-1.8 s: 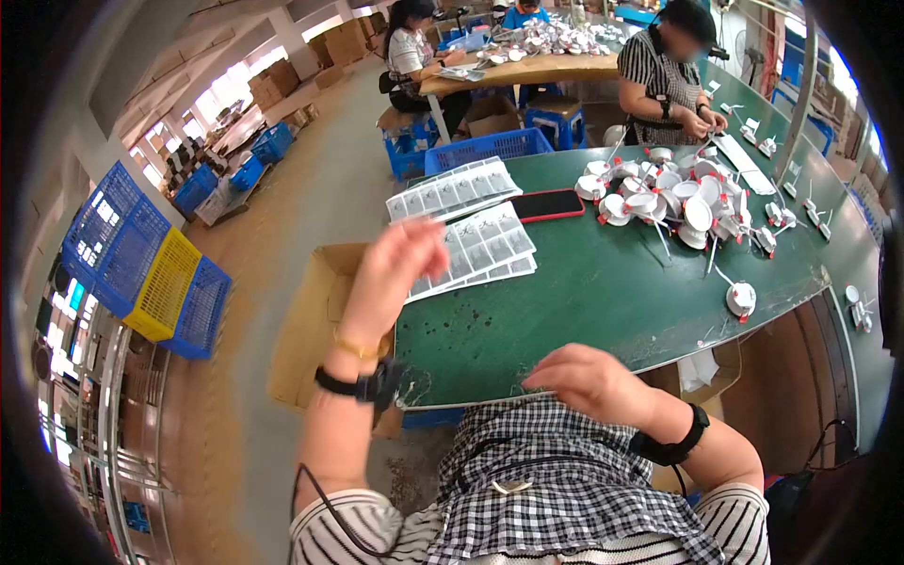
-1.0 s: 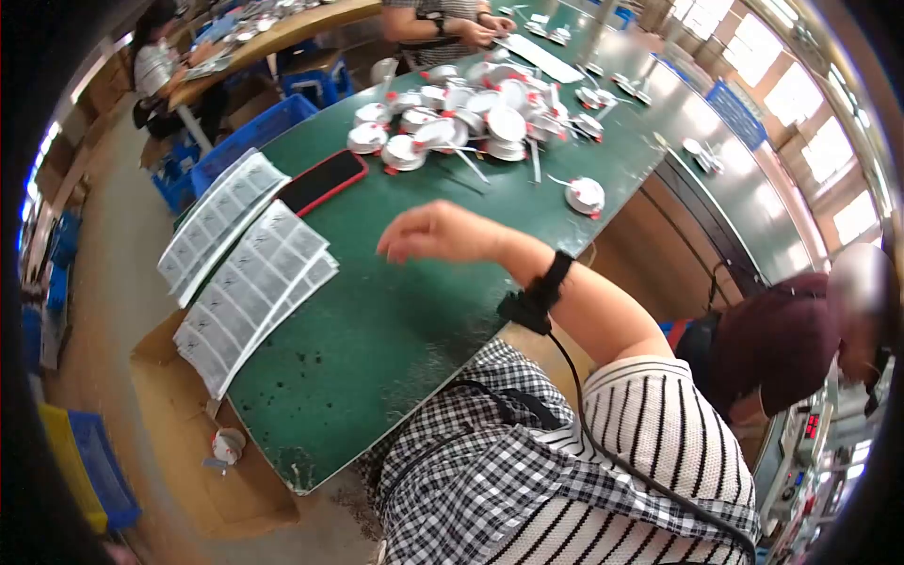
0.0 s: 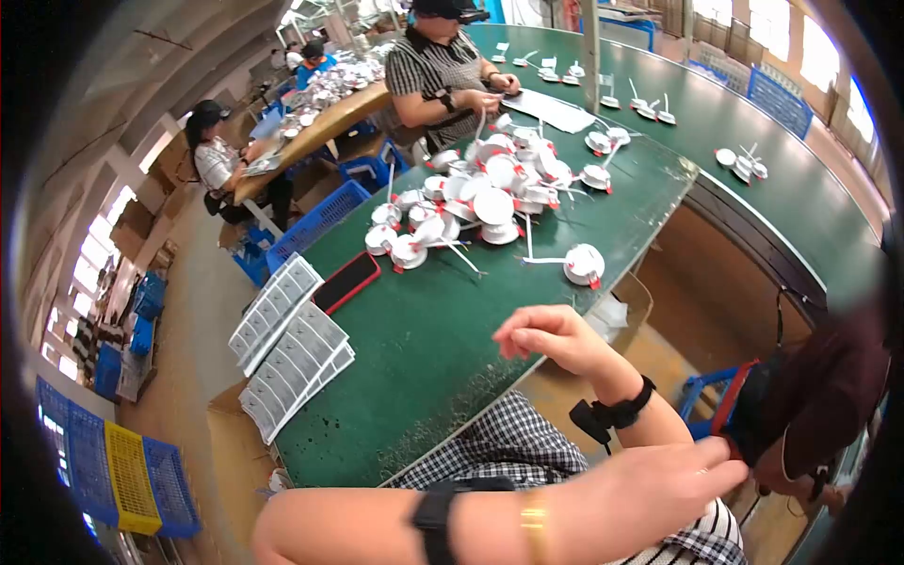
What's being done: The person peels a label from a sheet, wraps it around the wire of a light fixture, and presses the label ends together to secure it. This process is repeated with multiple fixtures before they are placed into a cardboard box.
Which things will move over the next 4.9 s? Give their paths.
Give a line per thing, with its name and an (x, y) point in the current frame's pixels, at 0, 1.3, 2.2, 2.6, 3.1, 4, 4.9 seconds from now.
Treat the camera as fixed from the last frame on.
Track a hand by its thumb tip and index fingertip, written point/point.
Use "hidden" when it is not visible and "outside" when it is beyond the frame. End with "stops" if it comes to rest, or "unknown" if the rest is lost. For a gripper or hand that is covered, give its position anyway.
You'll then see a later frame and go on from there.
white round light fixture with red clips and wire: (408, 251) (402, 436) (385, 432) (385, 432) (385, 432) (385, 432) (402, 435)
left hand: (694, 517)/(731, 485) (403, 454)/(376, 403) (472, 459)/(487, 445) (461, 455)/(484, 444) (446, 470)/(442, 443) (373, 468)/(353, 439) (419, 452)/(395, 427)
right hand: (517, 335)/(498, 338) (380, 373)/(375, 371) (391, 289)/(378, 283) (354, 368)/(339, 363) (366, 363)/(367, 356) (407, 394)/(408, 394) (367, 418)/(355, 405)

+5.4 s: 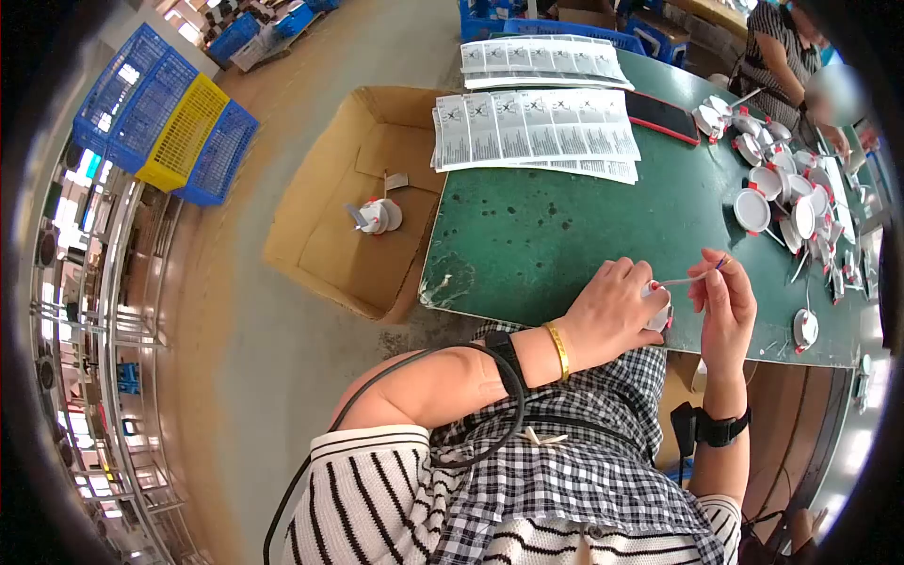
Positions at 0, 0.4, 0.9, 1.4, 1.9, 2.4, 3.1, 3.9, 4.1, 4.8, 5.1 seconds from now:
white round light fixture with red clips and wire: (655, 307) (668, 330) (664, 332) (661, 336) (655, 326) (655, 326) (655, 326) (655, 326) (655, 326) (702, 327) (703, 319)
left hand: (653, 339)/(663, 301) (663, 356)/(672, 317) (656, 358)/(666, 320) (665, 371)/(687, 325) (633, 321)/(667, 276) (559, 326)/(577, 306) outside (658, 176)/(660, 174) (643, 191)/(645, 189) (588, 304)/(597, 300) (655, 346)/(674, 324)
right hand: (707, 273)/(698, 262) (692, 299)/(691, 286) (530, 414)/(507, 379) unknown

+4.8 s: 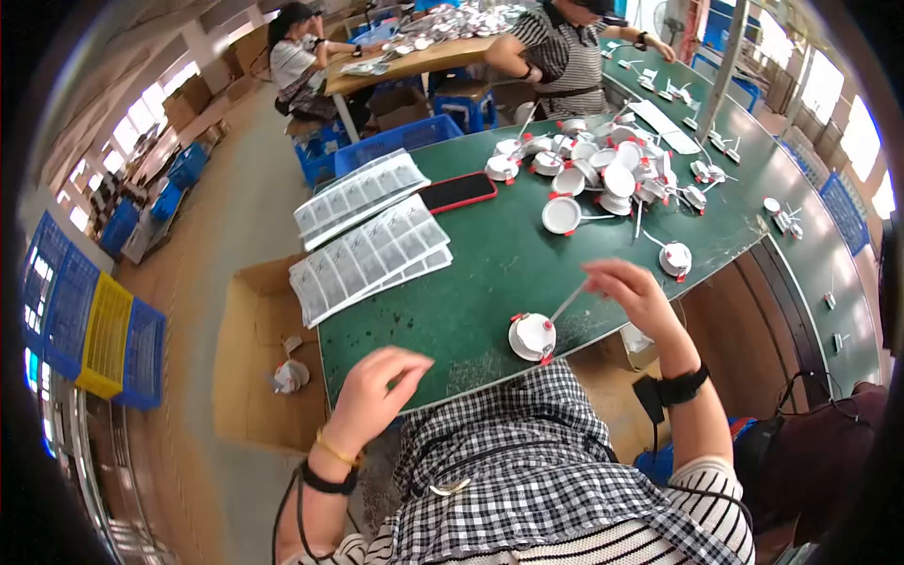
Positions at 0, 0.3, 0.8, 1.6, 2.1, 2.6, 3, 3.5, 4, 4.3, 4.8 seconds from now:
white round light fixture with red clips and wire: (533, 336) (536, 329) (470, 359) (485, 358) stops
sheet of silver printed labels: (367, 256) (367, 256) (367, 256) (374, 254) (376, 254) (381, 363) (479, 429) (493, 437) (456, 257) (459, 249) (474, 249)
left hand: (420, 373)/(425, 367) (507, 371)/(511, 348) (491, 382)/(485, 355) (345, 242)/(340, 242) (348, 233)/(341, 228) (315, 371)/(311, 357) (450, 447)/(444, 430) (496, 434)/(495, 412) (369, 244)/(367, 220) (370, 233)/(375, 212) (451, 261)/(443, 246)
right hand: (601, 280)/(587, 268) (580, 310)/(568, 302) (467, 356)/(450, 342) (523, 292)/(514, 291) (561, 313)/(553, 309) (550, 332)/(535, 292) (557, 389)/(541, 362) (536, 426)/(525, 394) (439, 543)/(426, 520) (415, 462)/(391, 404) (420, 458)/(410, 436)

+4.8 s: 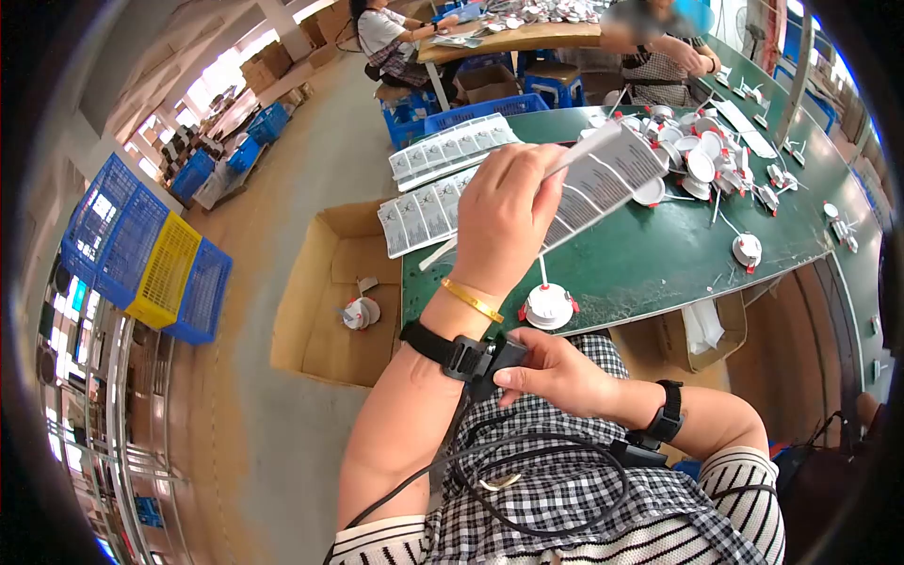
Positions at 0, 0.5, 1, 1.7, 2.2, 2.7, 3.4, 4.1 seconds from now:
sheet of silver printed labels: (572, 191) (484, 135) (433, 191) (487, 362) (534, 382) (539, 382) (430, 251) (451, 237)
left hand: (562, 175)/(557, 158) (455, 112)/(444, 107) (410, 165)/(397, 158) (479, 320)/(478, 302) (542, 339)/(543, 339) (550, 343)/(553, 349) (429, 184)/(428, 191) (573, 274)/(578, 261)
right hand: (496, 377)/(487, 359) (497, 362)/(479, 285) (534, 451)/(515, 441) (531, 308)/(520, 260) (581, 339)/(573, 321) (579, 350)/(575, 336) (687, 279)/(694, 274) (676, 271)/(678, 265)

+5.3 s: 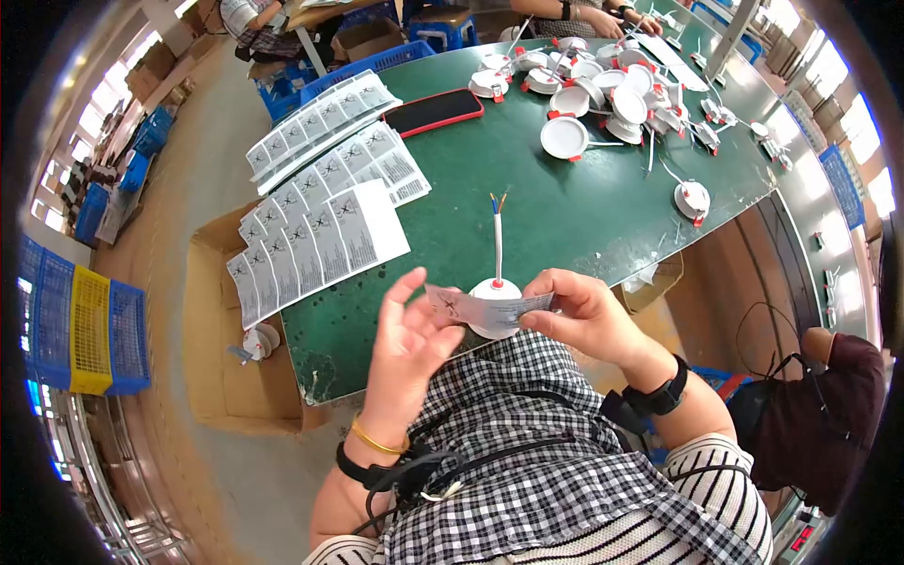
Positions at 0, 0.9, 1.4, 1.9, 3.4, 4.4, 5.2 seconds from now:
white round light fixture with red clips and wire: (496, 308) (497, 318) (510, 360) (513, 370) hidden (516, 369) (508, 336)
single silver printed label: (487, 308) (474, 289) (468, 301) (475, 305) (476, 300) (477, 299) (469, 272)
left hand: (455, 334)/(426, 272) (453, 310)/(448, 295) (455, 307)/(452, 300) unknown
right hand: (530, 316)/(522, 296) (499, 288)/(493, 273) (490, 328)/(492, 323) (497, 339)/(499, 334) unknown

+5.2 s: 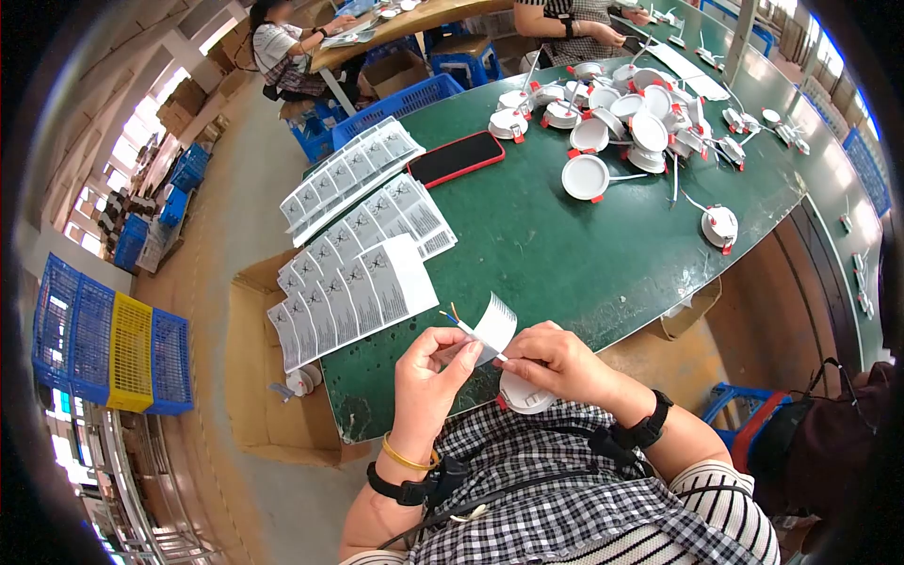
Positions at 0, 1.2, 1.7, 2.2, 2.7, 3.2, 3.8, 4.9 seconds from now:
white round light fixture with red clips and wire: (527, 387) (515, 362) (512, 361) (517, 363) (517, 361) (522, 356) (531, 363) (529, 382)
single silver printed label: (489, 329) (486, 327) (486, 320) (491, 315) (492, 315) (497, 312) (501, 317) (500, 331)
left hand: (473, 349)/(470, 341) (469, 342)/(457, 328) (461, 328)/(458, 325) (469, 326)/(463, 324) (468, 323)/(463, 324) (473, 323)/(468, 322) (478, 325)/(473, 325) (482, 339)/(483, 332)
right hand: (511, 371)/(507, 363) (513, 328)/(519, 319) (513, 321)/(521, 313) (518, 313)/(524, 310) (519, 312)/(522, 307) (522, 311)/(527, 305) (527, 308)/(527, 306) (528, 323)/(524, 322)

